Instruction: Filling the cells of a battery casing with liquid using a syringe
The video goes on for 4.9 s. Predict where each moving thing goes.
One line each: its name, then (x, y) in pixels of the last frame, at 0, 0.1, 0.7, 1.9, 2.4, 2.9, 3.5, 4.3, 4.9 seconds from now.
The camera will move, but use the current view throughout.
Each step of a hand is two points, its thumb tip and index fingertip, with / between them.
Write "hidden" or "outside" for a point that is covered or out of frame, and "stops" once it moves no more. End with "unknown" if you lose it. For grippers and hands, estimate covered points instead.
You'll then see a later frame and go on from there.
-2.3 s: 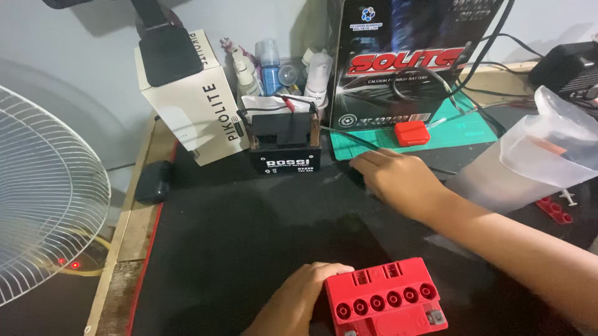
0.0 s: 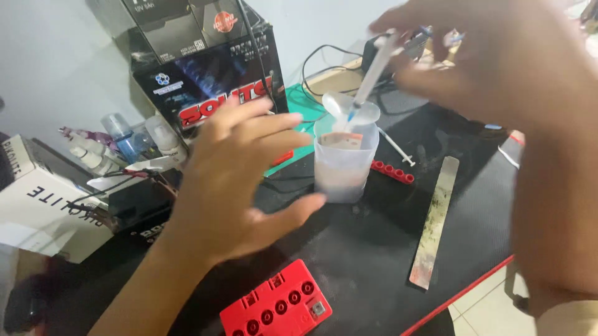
clear syringe with blue needle hub: (373, 77) (351, 91) (344, 131) (341, 133) (345, 120) (342, 128) (341, 113) (344, 111) (346, 101)
left hand: (321, 202)/(305, 141) (352, 164)/(348, 122) (348, 153)/(347, 120) (339, 144)/(335, 115) (336, 157)/(343, 104) (352, 181)/(339, 119) (364, 194)/(345, 120) (367, 186)/(343, 114) (368, 187)/(344, 112)
right hand: (406, 60)/(385, 44) (374, 82)/(367, 76) (356, 109)/(355, 119) (343, 109)/(345, 115) (347, 89)/(349, 97) (343, 111)/(348, 115) (344, 82)/(345, 91) (352, 63)/(345, 70) (348, 59)/(348, 67)

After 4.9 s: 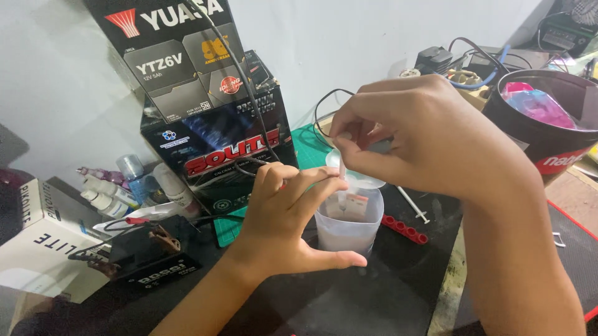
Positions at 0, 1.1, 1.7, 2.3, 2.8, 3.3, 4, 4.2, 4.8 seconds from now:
clear syringe with blue needle hub: (343, 179) (337, 183) (338, 177) (355, 188) (379, 207) (423, 223) (464, 131) (371, 281) outside
left hand: (367, 268)/(343, 185) (365, 266)/(341, 188) (359, 251)/(342, 184) (347, 211)/(344, 194) (366, 222)/(366, 206) (261, 292)/(273, 282) outside/(243, 335) outside outside
right hand: (344, 142)/(344, 149) (337, 150)/(338, 148) (343, 141)/(342, 143) (364, 150)/(357, 155) (401, 166)/(364, 193) (504, 201)/(422, 219) (503, 97)/(441, 162) (400, 201)/(365, 284) outside

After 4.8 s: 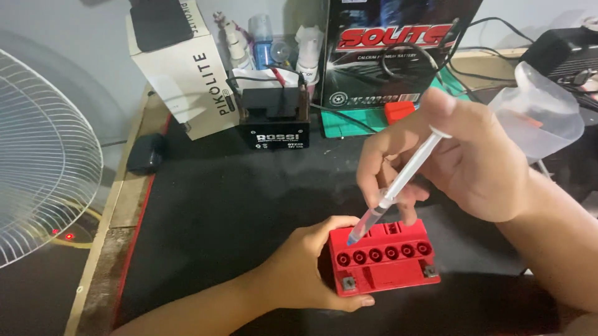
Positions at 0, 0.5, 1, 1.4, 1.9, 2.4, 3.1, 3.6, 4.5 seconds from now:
clear syringe with blue needle hub: (391, 194) (389, 205) (416, 195) (372, 215) (359, 223) (354, 225) (351, 224) (350, 228) (357, 235)
left hand: (366, 305)/(366, 229) (365, 306)/(366, 225) (363, 307)/(364, 225) (362, 307)/(363, 226) (364, 307)/(357, 236) (363, 305)/(363, 229) (363, 304)/(364, 236) (364, 301)/(360, 242) (370, 300)/(364, 241)
right hand: (430, 96)/(380, 210) (421, 106)/(375, 217) (449, 131)/(386, 206) (391, 123)/(364, 226) (360, 156)/(356, 236) (338, 172)/(344, 260) (332, 174)/(353, 249) (330, 205)/(351, 262) (332, 226)/(362, 265)

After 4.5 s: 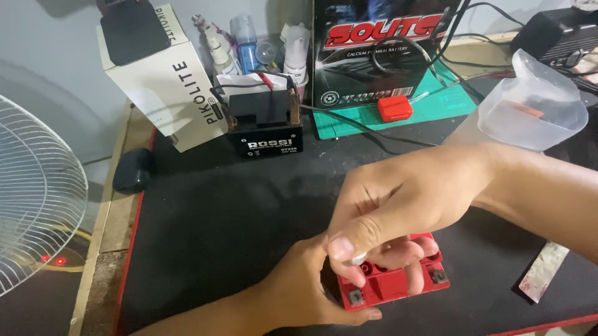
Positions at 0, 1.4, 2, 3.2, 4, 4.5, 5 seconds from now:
clear syringe with blue needle hub: (358, 258) outside outside (547, 99) (562, 98) (558, 91) (576, 77)
red six-cell battery casing: (391, 268) (373, 266) (407, 245) stops
left hand: (376, 318)/(365, 253) (350, 281)/(356, 232) (568, 138)/outside (553, 148)/(566, 85) (553, 153)/(566, 96) (542, 148)/(544, 99) (551, 146)/(557, 88)
right hand: (331, 253)/(366, 288) outside outside (583, 71)/(561, 54) (589, 59)/outside outside outside

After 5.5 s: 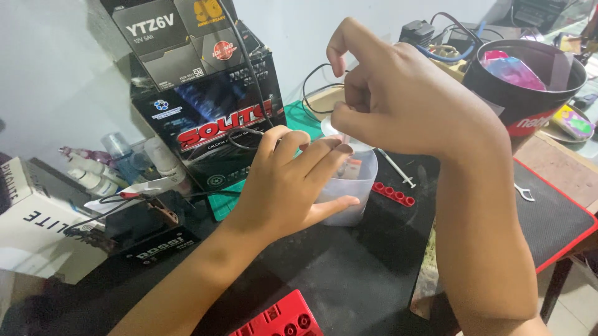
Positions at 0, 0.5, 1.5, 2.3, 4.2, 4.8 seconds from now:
clear syringe with blue needle hub: (345, 146) (344, 146) (331, 145) (358, 160) (346, 178) (214, 313)
red six-cell battery casing: (278, 320) (278, 320) (278, 320) (278, 320) outside outside
left hand: (360, 200)/(345, 149) (362, 202)/(347, 151) (353, 186)/(331, 156) (368, 167)/(336, 154) outside/(245, 315) outside/(248, 318)
right hand: (359, 116)/(345, 73) (356, 117)/(343, 69) (339, 115)/(330, 77) (356, 147)/(344, 168) (373, 147)/(401, 156) (174, 259)/(233, 318)

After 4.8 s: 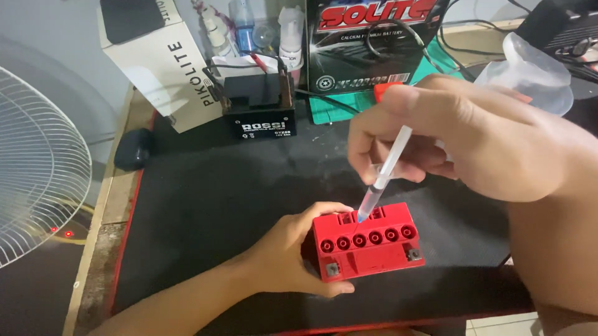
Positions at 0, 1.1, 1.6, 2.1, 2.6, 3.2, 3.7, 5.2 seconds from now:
clear syringe with blue needle hub: (385, 175) (389, 188) (367, 217) (369, 221) (376, 223) (377, 224) (366, 236) outside
red six-cell battery casing: (367, 241) (367, 241) (366, 239) (367, 242) (367, 241) (367, 242) (368, 242) (399, 236)
left hand: (344, 294)/(353, 212) (343, 293)/(350, 211) (344, 291)/(351, 213) (345, 292)/(347, 219) (346, 293)/(351, 212) (347, 292)/(351, 212) (347, 291)/(350, 213) (367, 221)/(371, 112)
right hand: (383, 97)/(383, 192) (384, 121)/(391, 205) (355, 178)/(371, 233) (347, 191)/(369, 254) (382, 209)/(389, 243) (382, 222)/(401, 235) (362, 223)/(394, 230) outside

